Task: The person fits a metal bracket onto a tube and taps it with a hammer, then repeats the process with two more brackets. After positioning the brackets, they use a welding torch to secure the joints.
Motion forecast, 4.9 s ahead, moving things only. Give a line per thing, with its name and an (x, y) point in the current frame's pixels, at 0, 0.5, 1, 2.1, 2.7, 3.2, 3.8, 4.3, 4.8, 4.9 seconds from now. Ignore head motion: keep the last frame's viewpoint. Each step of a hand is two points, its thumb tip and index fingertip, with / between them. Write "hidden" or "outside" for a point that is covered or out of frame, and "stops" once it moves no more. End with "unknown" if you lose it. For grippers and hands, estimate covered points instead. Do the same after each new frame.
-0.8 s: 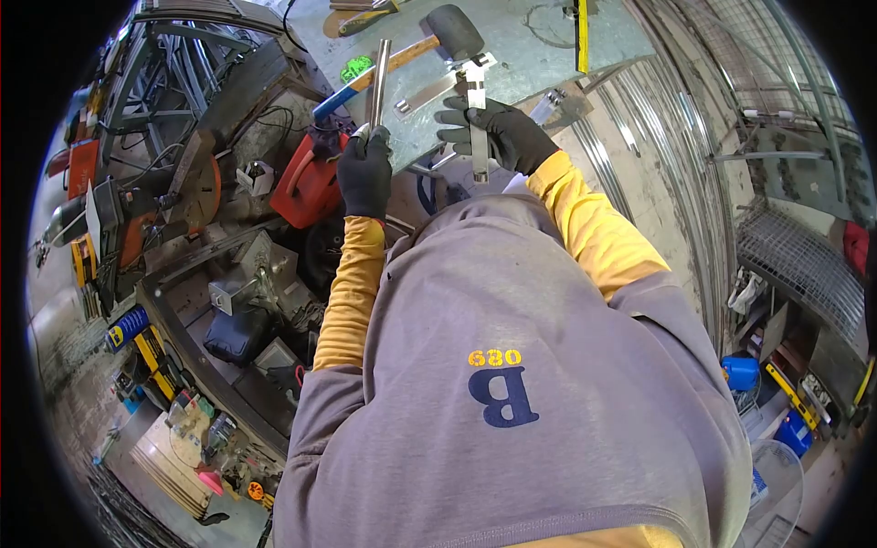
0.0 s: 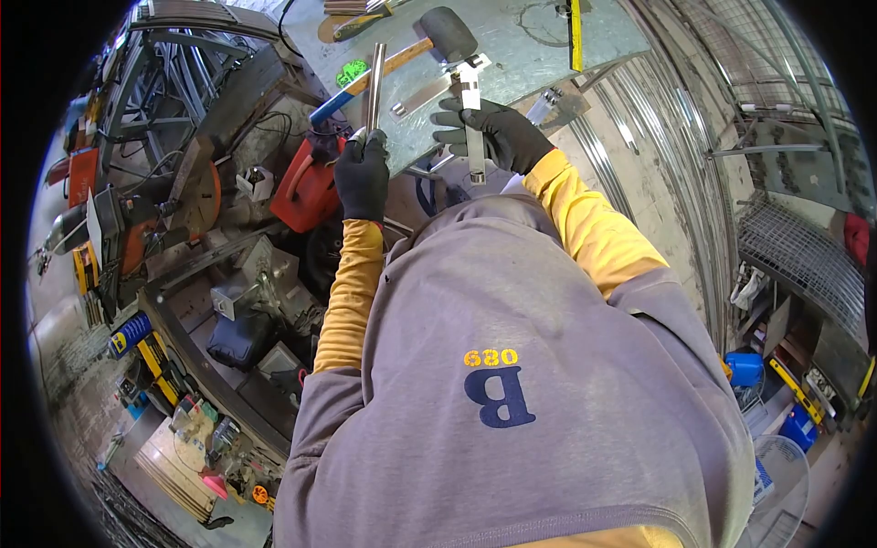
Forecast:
shiny steel tube with bent end: (371, 123) (372, 124) (373, 154) (383, 219) (378, 227) stops
flat metal bracket: (473, 125) (473, 125) (471, 131) (476, 201) (466, 202) (465, 205) stops
left hand: (375, 132)/(379, 131) (375, 133)/(380, 132) (362, 176)/(363, 164) (373, 235)/(383, 212) (440, 219)/(440, 199) (432, 217)/(447, 196) (437, 219)/(435, 212) (433, 224)/(437, 213) (433, 218)/(439, 206) (434, 224)/(444, 203)
right hand: (467, 115)/(444, 104) (467, 116)/(444, 105) (473, 155)/(465, 142) (471, 225)/(504, 202) (467, 218)/(482, 200) stops

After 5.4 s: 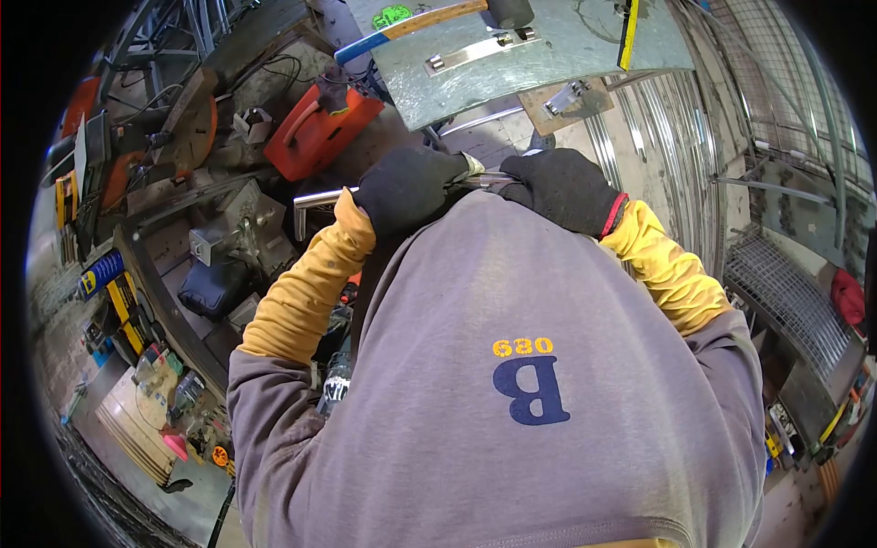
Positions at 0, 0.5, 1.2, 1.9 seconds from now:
shiny steel tube with bent end: (397, 188) (396, 187) (350, 110) (396, 103)
flat metal bracket: (492, 179) (492, 178) (580, 103) (519, 84)
left hand: (450, 186)/(464, 168) (452, 188)/(462, 170) (376, 120)/(375, 106) (420, 74)/(421, 82)
right hand: (501, 192)/(509, 173) (502, 194)/(507, 173) (588, 87)/(564, 82) (534, 62)/(499, 48)

